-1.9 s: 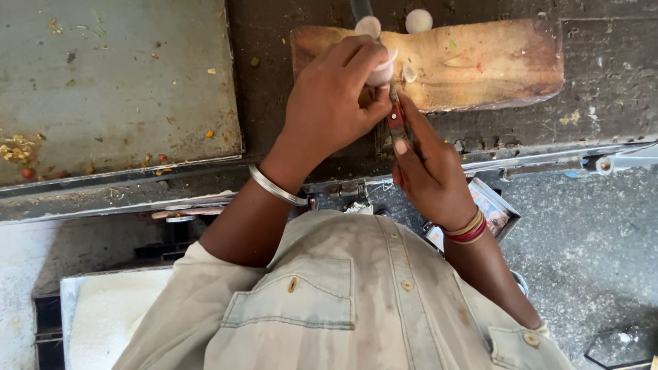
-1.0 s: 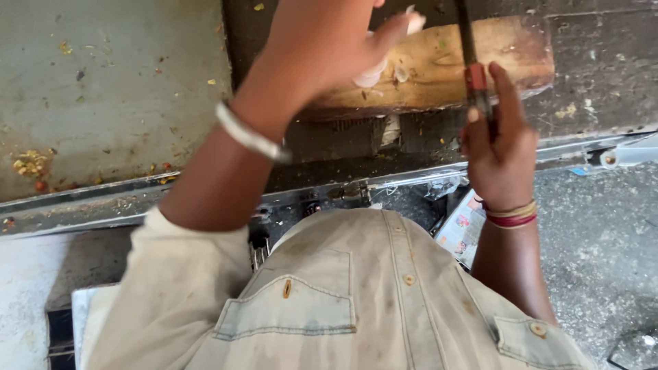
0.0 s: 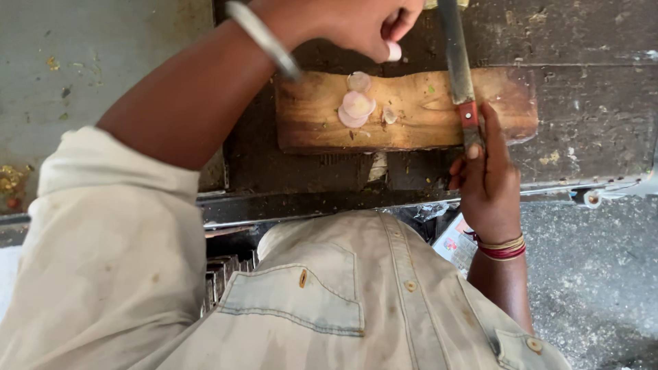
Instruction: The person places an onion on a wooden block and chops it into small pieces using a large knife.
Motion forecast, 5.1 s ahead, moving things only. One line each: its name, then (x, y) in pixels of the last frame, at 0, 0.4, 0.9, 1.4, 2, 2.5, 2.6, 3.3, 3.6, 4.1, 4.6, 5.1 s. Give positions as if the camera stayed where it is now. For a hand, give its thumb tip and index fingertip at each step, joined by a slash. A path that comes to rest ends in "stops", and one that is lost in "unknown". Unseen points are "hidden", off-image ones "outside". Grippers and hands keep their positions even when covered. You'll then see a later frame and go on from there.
large knife with red handle: (461, 74) (473, 73) (434, 89) (400, 122) (432, 99) (466, 105) (462, 109) (471, 109) (471, 107) (468, 107) (459, 112) (384, 116)
sliced pink onion: (356, 109) (365, 107) (362, 103) (363, 105) (352, 109) (354, 107) (354, 107) (356, 110) (356, 111) (363, 112) (371, 108) (361, 103)
left hand: (400, 56)/(396, 40) (354, 117)/(354, 104) (359, 115)/(362, 107) (362, 118)/(358, 108) (363, 127)/(354, 103) (370, 84)/(369, 73) (370, 86)/(368, 70) (342, 127)/(351, 118) (359, 103)/(348, 83) (364, 120)/(353, 100) (375, 120)/(380, 93) (375, 115)/(370, 89)
right hand: (474, 145)/(485, 104) (484, 140)/(492, 100) (459, 152)/(459, 122) (421, 178)/(422, 141) (437, 154)/(446, 115) (469, 159)/(478, 121) (463, 162)/(475, 125) (469, 167)/(485, 125) (466, 164)/(480, 124) (465, 163)/(481, 123) (461, 166)/(471, 129) (400, 170)/(403, 129)

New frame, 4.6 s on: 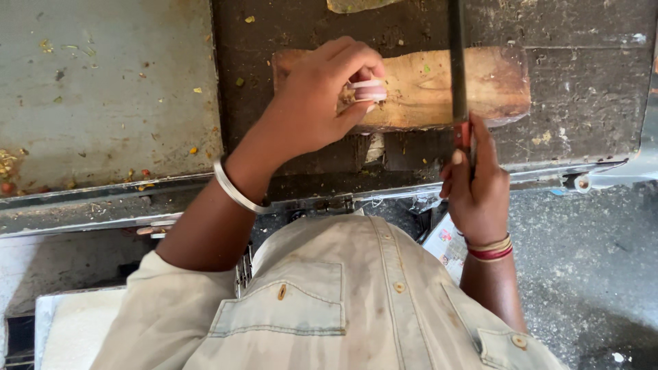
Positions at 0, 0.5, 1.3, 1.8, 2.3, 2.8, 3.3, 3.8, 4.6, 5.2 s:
large knife with red handle: (459, 95) (382, 100) (386, 96) (381, 99) (371, 107) (398, 93) (381, 100) (386, 99) (374, 89) (365, 93)
sliced pink onion: (369, 90) (359, 86) (358, 86) (365, 87) (370, 86) (366, 84) (373, 95) (367, 92) (369, 89) (383, 91)
left hand: (373, 103)/(378, 74) (373, 98)/(367, 70) (369, 95)/(361, 82) (367, 93)/(357, 91) (372, 91)/(357, 91) (366, 78)/(368, 47) (367, 90)/(360, 85) (360, 83)/(359, 81) (365, 97)/(357, 86) (361, 108)/(356, 97)
right hand: (459, 150)/(471, 112) (398, 155)/(401, 113) (404, 154)/(406, 106) (398, 155)/(402, 104) (391, 159)/(390, 112) (413, 149)/(420, 100) (402, 169)/(399, 118) (403, 151)/(407, 100) (391, 139)/(394, 89) (388, 152)/(380, 98)

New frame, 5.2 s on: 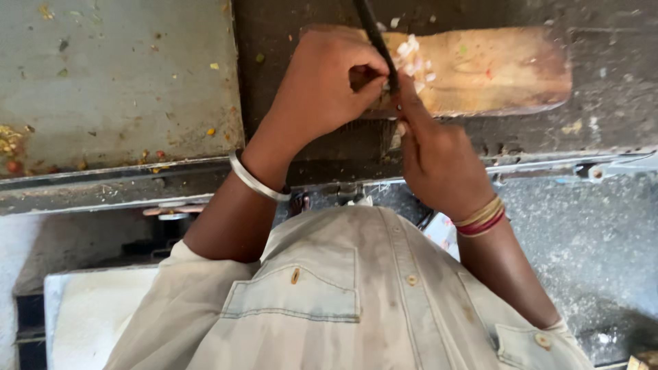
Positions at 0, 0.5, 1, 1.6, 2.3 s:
large knife with red handle: (389, 66) (387, 63) (425, 51) (429, 70) (627, 2)
sliced pink onion: (408, 64) (407, 58) (397, 62) (396, 58) (407, 67)
left hand: (383, 83)/(378, 70) (378, 80)/(376, 71) (375, 78)/(376, 60) (382, 65)/(378, 40) (365, 129)/outside
right hand: (409, 132)/(406, 72) (407, 135)/(409, 75) (439, 120)/(452, 64) (449, 133)/(451, 89) (609, 85)/(635, 52)

